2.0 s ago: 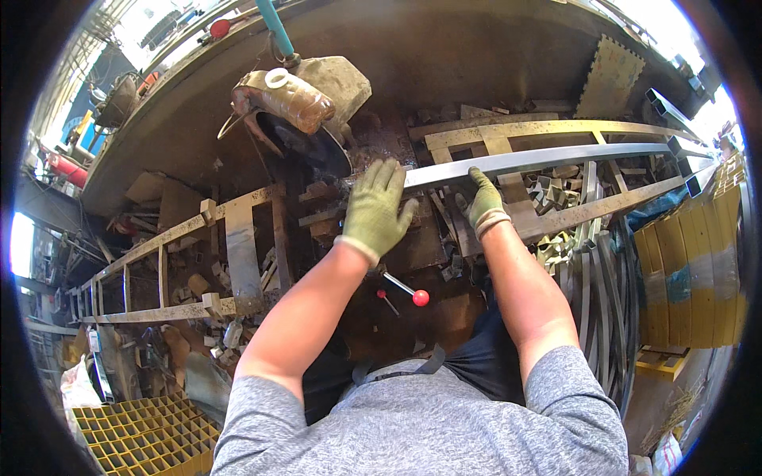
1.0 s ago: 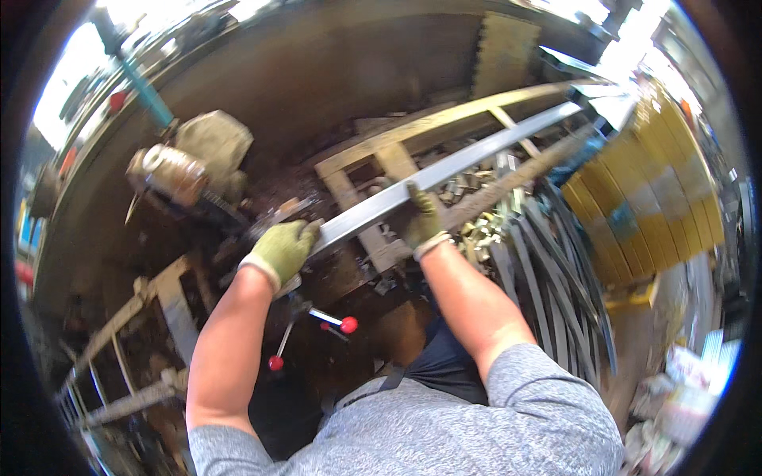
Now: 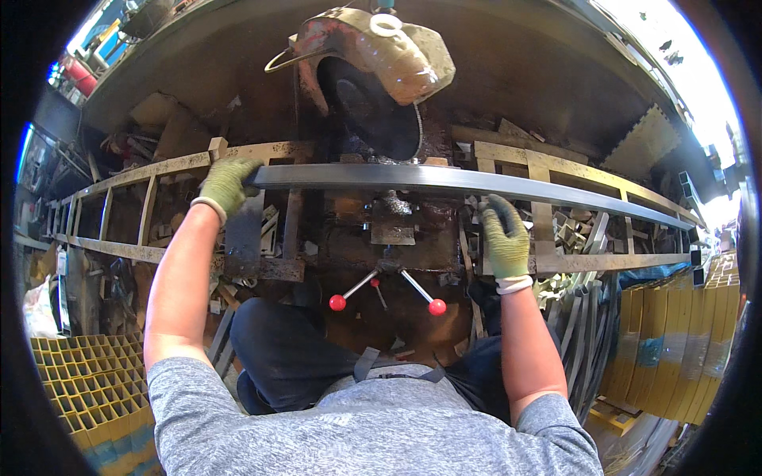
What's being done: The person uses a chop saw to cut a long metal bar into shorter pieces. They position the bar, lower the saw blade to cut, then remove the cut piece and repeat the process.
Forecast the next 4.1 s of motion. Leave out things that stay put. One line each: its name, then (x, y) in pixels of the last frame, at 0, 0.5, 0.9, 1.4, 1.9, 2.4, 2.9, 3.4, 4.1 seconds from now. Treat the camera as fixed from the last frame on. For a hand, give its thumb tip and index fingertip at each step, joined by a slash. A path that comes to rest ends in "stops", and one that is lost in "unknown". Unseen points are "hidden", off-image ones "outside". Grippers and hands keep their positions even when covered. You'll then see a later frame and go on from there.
long square metal bar: (470, 180) (421, 185) (382, 181) (353, 182) (314, 181) (318, 178) (328, 180) (389, 183) (408, 178)
left hand: (251, 190)/(260, 165) (222, 201)/(227, 166) (292, 194)/(300, 169) (254, 202)/(257, 159) (212, 197)/(222, 174) (264, 192)/(275, 171) (234, 196)/(248, 173) (249, 198)/(250, 163) (303, 192)/(303, 168)
right hand: (486, 211)/(487, 197) (496, 205)/(498, 191) (497, 207)/(496, 192) (499, 208)/(498, 192) (506, 212)/(505, 196) (491, 214)/(490, 196) (489, 213)/(487, 197) (483, 216)/(482, 200) (425, 294)/(434, 291)

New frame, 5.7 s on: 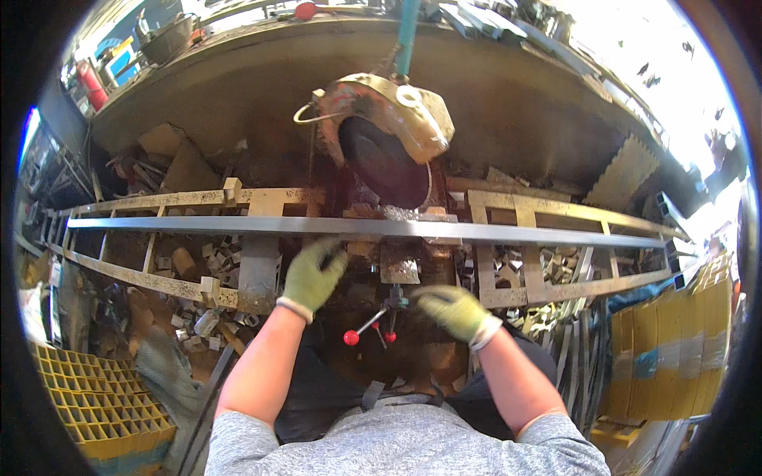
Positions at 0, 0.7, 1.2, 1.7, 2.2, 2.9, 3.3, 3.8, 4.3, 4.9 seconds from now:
chop saw head with blue lever: (383, 125) (405, 124) (405, 131) (396, 151) (402, 151) (401, 152) (402, 157) (409, 158) (413, 160) (408, 166)
left hand: (343, 262)/(335, 246) (329, 225)/(322, 212) (326, 221)/(318, 207) (328, 225)/(320, 210) (327, 225)/(319, 211) (322, 224)/(316, 211) stops
right hand: (420, 300)/(414, 296) outside outside outside outside outside outside outside/(600, 5) (601, 17)/(610, 18) (636, 56)/(624, 47)

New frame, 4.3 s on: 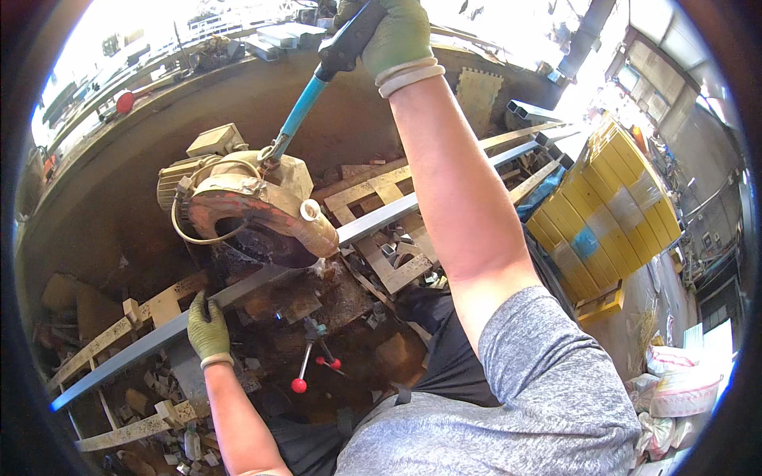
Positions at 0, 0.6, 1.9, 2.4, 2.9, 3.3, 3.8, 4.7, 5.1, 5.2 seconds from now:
chop saw head with blue lever: (252, 205) (250, 214) (249, 221) (248, 221) (245, 219) (247, 203) (233, 178) (220, 189) stops
left hand: (211, 301)/(201, 292) (214, 300)/(205, 292) (213, 300)/(203, 293) (212, 300)/(201, 293) (211, 300)/(203, 293) (216, 298)/(205, 292) (222, 302)/(211, 292) (314, 361)/(305, 365) (323, 353)/(312, 358) (344, 339)/(340, 350)
right hand: outside outside (457, 41)/(440, 36) (458, 41)/(445, 36) (467, 62)/(458, 62) outside outside (322, 363)/(321, 357) (352, 342)/(359, 338) (351, 346)/(361, 340)

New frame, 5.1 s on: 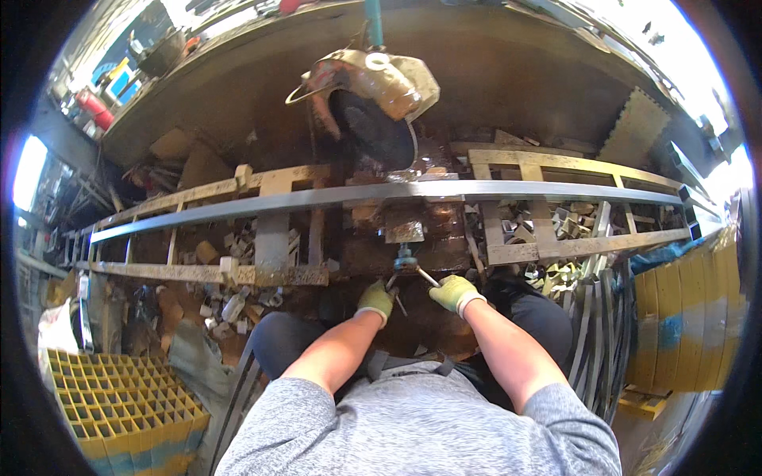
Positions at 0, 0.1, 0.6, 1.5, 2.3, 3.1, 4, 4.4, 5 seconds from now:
shorter mitred metal bar piece: (244, 206) (244, 206) (244, 206) (224, 223) (242, 256) (218, 352) (226, 408) (216, 423) (213, 427)
left hand: (399, 286)/(387, 286) (425, 285)/(416, 292) (365, 261)/(367, 261) (299, 208)/(306, 211) (150, 267)/(168, 252) (165, 465)/(136, 413) (199, 432)/(204, 427) (196, 446)/(196, 440) (211, 391)/(215, 389)
right hand: (430, 290)/(438, 290) (427, 292)/(439, 292) (414, 279)/(406, 272) (381, 237)/(365, 205) (383, 250)/(373, 216) (367, 261)/(348, 228) (283, 325)/(251, 316) (226, 384)/(209, 376) (237, 373)/(216, 367)

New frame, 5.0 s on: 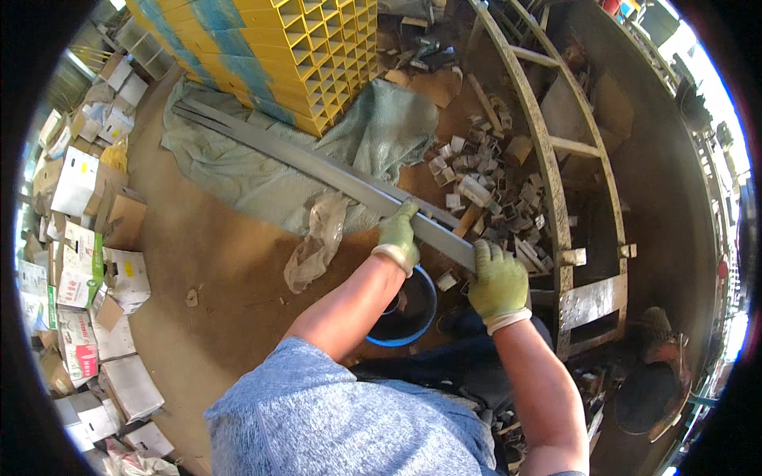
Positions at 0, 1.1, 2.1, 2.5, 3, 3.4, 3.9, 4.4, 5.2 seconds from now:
long square metal bar: outside outside outside outside outside outside (582, 427) (598, 385) (603, 344)
shorter mitred metal bar piece: (339, 181) (369, 179) hidden hidden hidden hidden hidden hidden hidden
left hand: (410, 196)/(411, 199) (418, 217)/(419, 213) (582, 447)/(599, 440) (574, 453)/(579, 441) (572, 425)/(590, 432) (599, 348)/(611, 350) (600, 256)/(608, 266) (595, 332)/(607, 332) (599, 303)/(608, 303)
right hand: (472, 271)/(478, 242) (546, 383)/(563, 365) (570, 465)/(571, 457) outside/(564, 468) (570, 461)/(566, 452) (573, 434)/(575, 427) (570, 434)/(576, 428) (567, 435)/(573, 430) (562, 436)/(570, 431)

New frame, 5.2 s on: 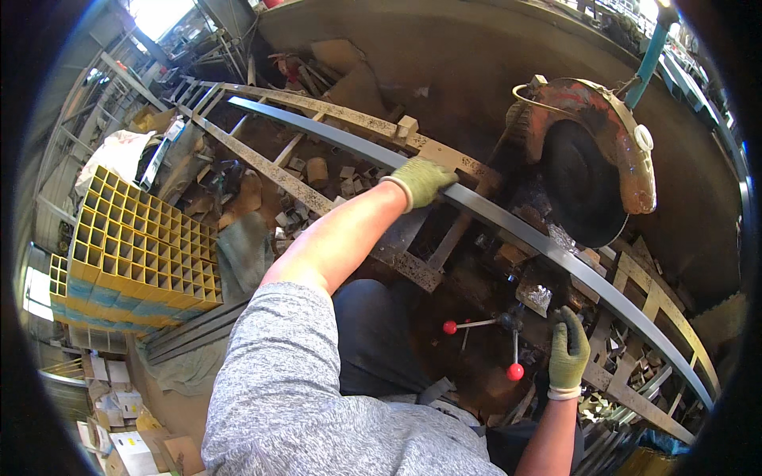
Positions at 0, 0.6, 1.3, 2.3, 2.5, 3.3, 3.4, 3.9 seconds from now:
long square metal bar: (488, 211) (485, 208) (532, 241) (554, 254) stops
left hand: (436, 194)/(450, 180) (431, 189)/(450, 179) (390, 172)/(409, 153) (477, 217)/(493, 198) (476, 216)/(490, 196) (480, 321)/(471, 325) (484, 323)/(474, 320) (489, 210)/(485, 191)
right hand: (560, 326)/(565, 311) (562, 326)/(566, 311) (561, 330)/(566, 315) (444, 322)/(447, 324) (452, 342)/(456, 334) (458, 348)/(490, 331) (465, 352)/(486, 336) (705, 174)/(691, 161)

